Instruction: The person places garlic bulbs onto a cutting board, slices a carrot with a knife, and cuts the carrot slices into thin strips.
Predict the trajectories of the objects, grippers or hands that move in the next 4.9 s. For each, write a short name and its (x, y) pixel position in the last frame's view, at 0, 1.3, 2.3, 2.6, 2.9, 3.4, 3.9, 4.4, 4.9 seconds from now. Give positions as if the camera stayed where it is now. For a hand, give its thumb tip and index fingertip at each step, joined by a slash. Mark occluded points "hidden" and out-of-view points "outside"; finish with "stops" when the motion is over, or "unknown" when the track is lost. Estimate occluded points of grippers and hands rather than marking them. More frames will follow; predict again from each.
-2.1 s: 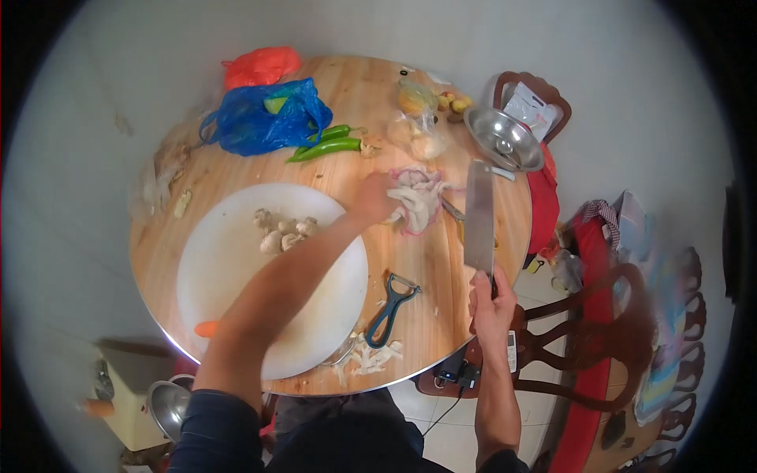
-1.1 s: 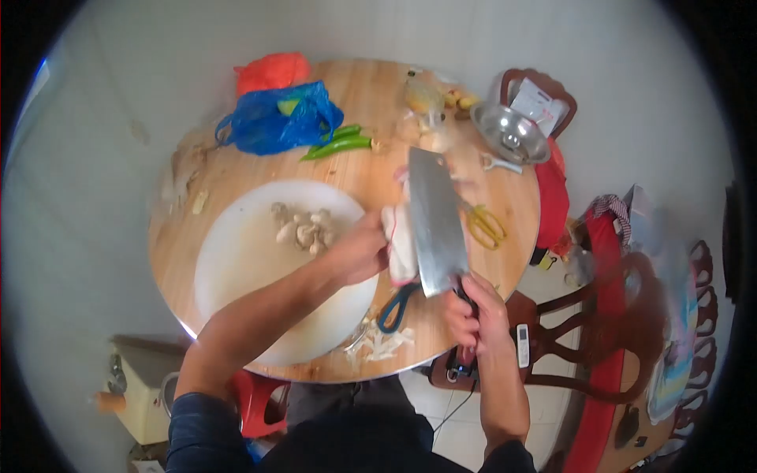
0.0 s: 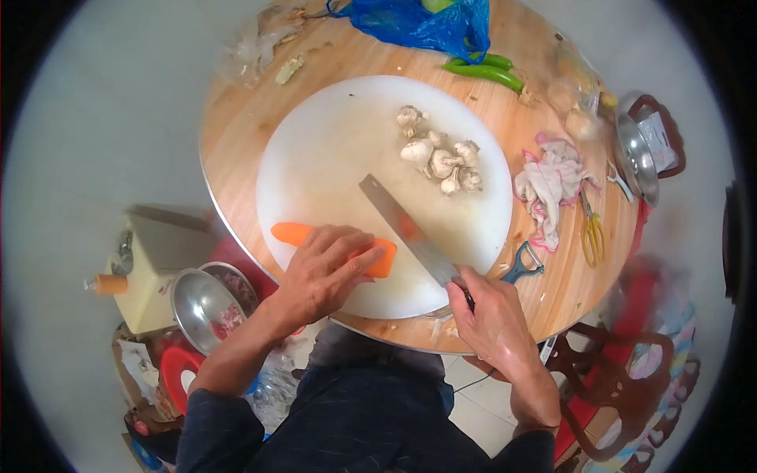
steel cleaver: (416, 236) (380, 268) (369, 241) (380, 276) (373, 261) (368, 270) (359, 234) (375, 274) (361, 244)
left hand: (365, 279)/(380, 249) (358, 268)/(375, 252) (368, 273)/(377, 256) (355, 274)/(373, 258) (361, 271)/(373, 255) (353, 274)/(366, 260) (367, 270)/(375, 258) (352, 268)/(367, 256) (359, 271)/(366, 258)
right hand: (453, 287)/(457, 283) (438, 322)/(432, 284) (419, 298)/(418, 266) (434, 333)/(436, 298) (427, 322)/(431, 296) (427, 333)/(431, 299) (409, 296)/(413, 278) (431, 338)/(433, 306) (412, 308)/(417, 293)

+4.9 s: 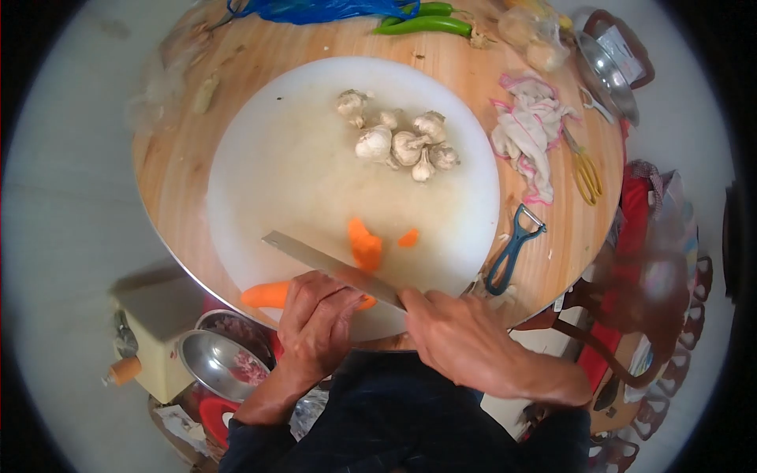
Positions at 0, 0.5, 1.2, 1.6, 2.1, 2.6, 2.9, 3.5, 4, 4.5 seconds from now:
steel cleaver: (343, 273) (345, 280) (356, 301) (329, 268) (358, 307) (336, 277) (357, 307) (335, 297) (334, 290) (335, 304)
oval carrot slice: hidden hidden hidden hidden hidden hidden hidden (316, 257) (286, 260) (286, 260)
left hand: (350, 302)/(353, 292) (344, 302)/(349, 295) (334, 303)/(342, 291) (345, 303)/(351, 296) (336, 306)/(337, 299) (338, 305)/(342, 299) (335, 303)/(336, 294) stops
right hand: (419, 325)/(420, 309) (423, 332)/(423, 315) (438, 354)/(438, 334) (399, 312)/(405, 301) (439, 359)/(443, 345) (416, 332)/(418, 313) (436, 360)/(443, 349) (419, 350)/(424, 338) (414, 344)/(420, 334) (419, 359)/(425, 347)

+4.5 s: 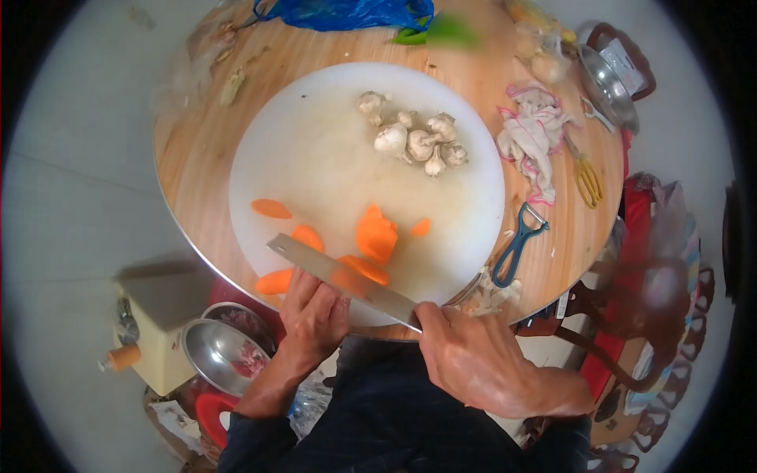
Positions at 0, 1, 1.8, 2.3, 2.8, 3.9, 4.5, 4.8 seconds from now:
steel cleaver: (351, 281) (357, 252) (377, 288) (360, 268) (364, 272) (360, 265) (370, 259) (386, 251)
peeled carrot: (319, 279) (325, 283) (335, 281) (339, 281) (332, 282) (339, 286) (334, 287) (342, 286)
left hand: (346, 288)/(348, 278) (355, 292)/(358, 285) (352, 292)/(363, 284) (354, 290)/(366, 284) (358, 290)/(367, 284) (361, 283)/(367, 282) (356, 284)/(361, 279) (370, 288)/(375, 279)
right hand: (430, 337)/(436, 325) (419, 302)/(425, 294) (445, 337)/(454, 332) (430, 325)/(434, 314) (434, 324)/(442, 317) (424, 318)/(431, 307) (430, 311)/(433, 298) (441, 301)/(439, 284)

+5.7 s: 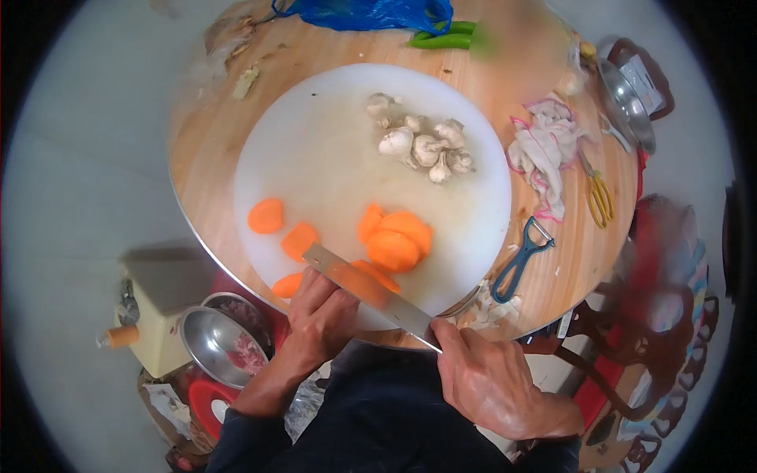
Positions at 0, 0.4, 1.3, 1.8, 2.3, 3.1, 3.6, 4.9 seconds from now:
steel cleaver: (377, 297) (372, 291) (371, 289) (351, 256) (368, 289) (361, 261) (369, 269) (379, 303)
peeled carrot: (334, 283) (335, 282) (330, 283) (330, 285) (328, 284) (330, 284) (338, 284) (335, 298)
left hand: (351, 297)/(361, 286) (350, 297)/(357, 288) (349, 289)/(360, 283) (351, 291)/(365, 285) (348, 290)/(355, 285) (359, 293)/(357, 281) (364, 289)/(372, 282) (368, 307)/(363, 293)
right hand: (443, 350)/(447, 334) (438, 348)/(444, 334) (434, 347)/(444, 341) (406, 309)/(413, 298) (430, 349)/(442, 344) (413, 310)/(424, 310) (432, 330)/(445, 326) (437, 354)/(445, 344)

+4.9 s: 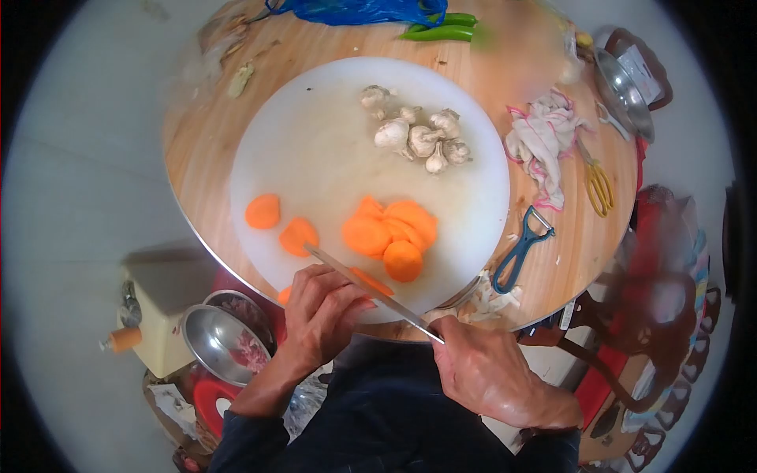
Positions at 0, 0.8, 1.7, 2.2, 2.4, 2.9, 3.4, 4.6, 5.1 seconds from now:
steel cleaver: (377, 294) (374, 295) (359, 279) (366, 298) (367, 298) (349, 257) (354, 274) (344, 262) (342, 262)
oval carrot slice: (298, 236) (298, 236) (298, 236) (298, 236) (298, 236) (298, 236) (298, 236) (298, 239) (270, 209)
oval carrot slice: (263, 212) (263, 212) (263, 212) (263, 212) (263, 212) (263, 212) (263, 212) (263, 212) (244, 196)
left hand: (367, 299)/(361, 285) (352, 297)/(363, 291) (349, 300)/(360, 293) (347, 301)/(354, 293) (347, 302)/(356, 292) (347, 302)/(361, 295) (350, 298)/(355, 291) (307, 263)/(291, 253) (267, 228)/(260, 218)
right hand: (438, 346)/(445, 335) (432, 350)/(441, 339) (410, 336)/(425, 331) (425, 359)/(437, 356) (426, 361)/(436, 356) (393, 307)/(408, 308) (412, 335)/(427, 336) (389, 319)/(408, 322) (391, 323)/(407, 323)

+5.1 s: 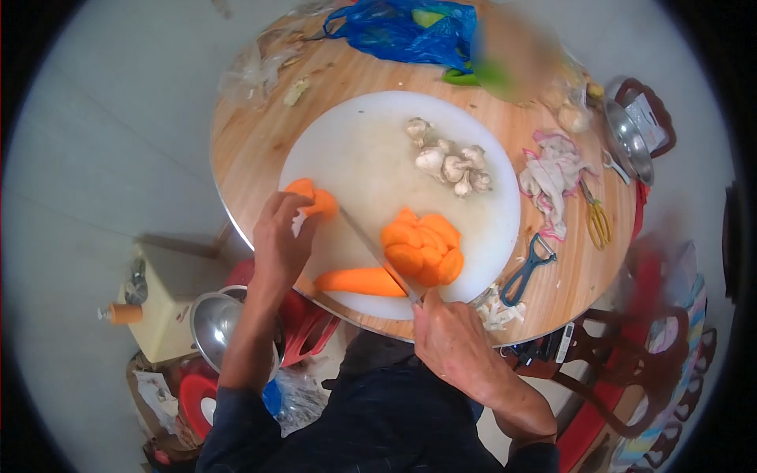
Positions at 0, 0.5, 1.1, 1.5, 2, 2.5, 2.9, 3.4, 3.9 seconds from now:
steel cleaver: (381, 257) (378, 257) (387, 264) (391, 278) (375, 260) (390, 280) (378, 269) (386, 279) (373, 263)
left hand: (314, 222)/(310, 210) (382, 292)/(385, 279) (374, 294)/(387, 282) (373, 295)/(386, 285) (374, 295)/(388, 284) (375, 292)/(385, 283) (374, 293)/(385, 283) (371, 293)/(383, 282) (368, 294)/(381, 284)
right hand: (418, 314)/(430, 316) (417, 306)/(427, 308) (432, 319)/(440, 317) (440, 334)/(447, 325) (415, 301)/(427, 303) (438, 334)/(452, 334) (425, 322)/(433, 317) (436, 336)/(448, 334) (408, 302)/(422, 303)

